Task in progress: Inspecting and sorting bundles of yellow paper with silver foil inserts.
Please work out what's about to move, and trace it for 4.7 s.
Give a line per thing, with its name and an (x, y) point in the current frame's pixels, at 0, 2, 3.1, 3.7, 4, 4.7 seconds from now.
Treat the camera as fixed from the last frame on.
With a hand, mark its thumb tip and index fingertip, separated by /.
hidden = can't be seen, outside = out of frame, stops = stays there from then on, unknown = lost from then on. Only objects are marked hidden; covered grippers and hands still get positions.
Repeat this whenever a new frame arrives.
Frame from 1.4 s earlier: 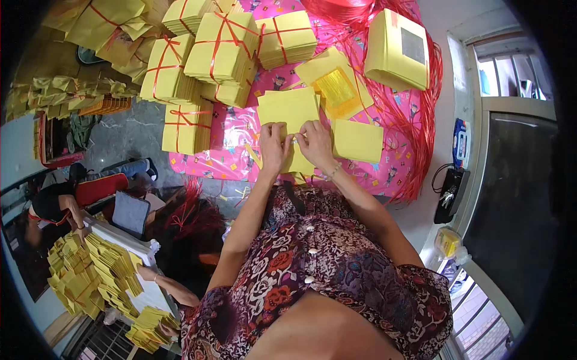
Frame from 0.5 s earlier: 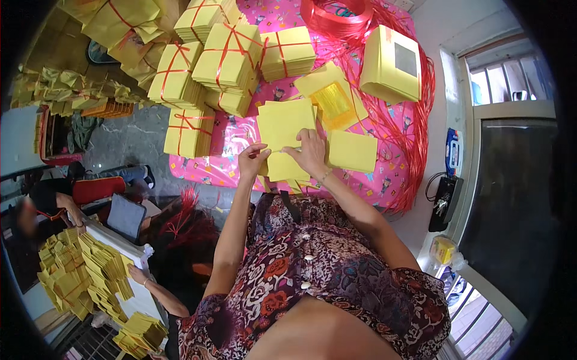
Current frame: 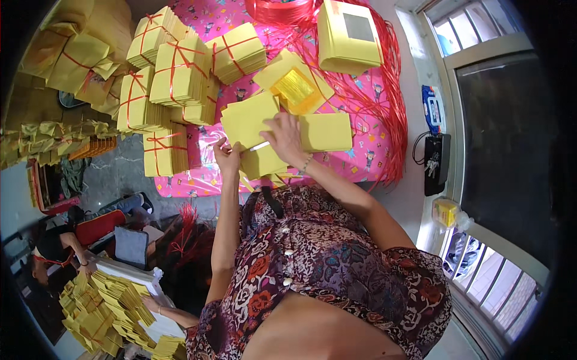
bunch of yellow silver-foil paper sheets: (252, 121) (326, 130) stops
left hand: (238, 141)/(226, 138) (278, 140)/(273, 136) (272, 138)/(273, 138) stops
right hand: (266, 134)/(271, 118) (283, 153)/(283, 143) (284, 141)/(283, 133) stops

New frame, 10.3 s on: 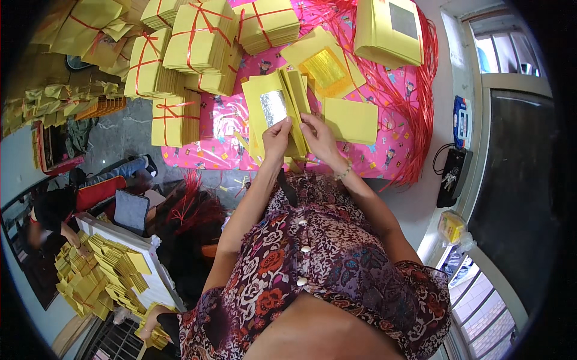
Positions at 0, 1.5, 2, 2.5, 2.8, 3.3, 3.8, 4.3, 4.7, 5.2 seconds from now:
bunch of yellow silver-foil paper sheets: (295, 104) (281, 114) (280, 109) (277, 103) (277, 104) (277, 104) (277, 104) stops
right hand: (303, 125)/(301, 115) (308, 120)/(303, 116) (302, 112)/(309, 110) (299, 103)/(309, 104) (299, 103)/(308, 105) (300, 104)/(309, 105) (298, 104)/(310, 108) (298, 103)/(311, 107) (298, 102)/(311, 106) (297, 101)/(310, 103)

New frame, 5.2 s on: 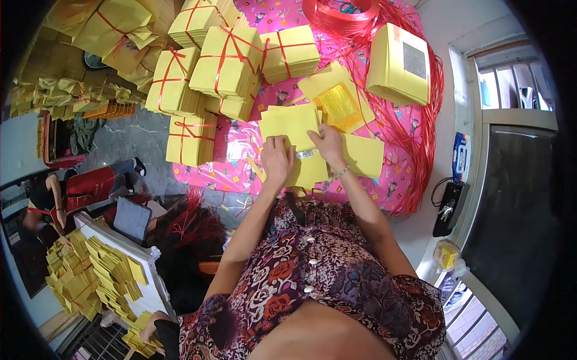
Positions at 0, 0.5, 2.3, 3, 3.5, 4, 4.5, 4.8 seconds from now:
bunch of yellow silver-foil paper sheets: (289, 130) (290, 129) (294, 124) (355, 152) stops
bunch of yellow silver-foil paper sheets: hidden hidden (331, 173) (331, 173) (331, 163) (323, 158) (325, 154) (320, 152)
left hand: (290, 147)/(284, 138) (292, 149)/(284, 138) (270, 138)/(259, 128) (299, 159)/(298, 149) (299, 163)/(300, 155) (305, 161)/(304, 155) (305, 153)/(302, 149) (303, 152)/(302, 150)
right hand: (310, 133)/(321, 135) (301, 150)/(305, 149) (312, 136)/(327, 119) (370, 160)/(379, 151) (366, 158)/(377, 148) (318, 161)/(325, 156) (310, 168)/(312, 161) (310, 168)/(315, 157)

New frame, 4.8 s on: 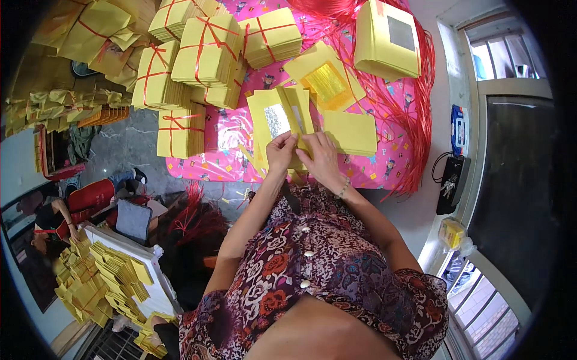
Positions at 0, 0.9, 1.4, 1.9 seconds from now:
right hand: (302, 150)/(306, 139) (309, 133)/(307, 126) stops

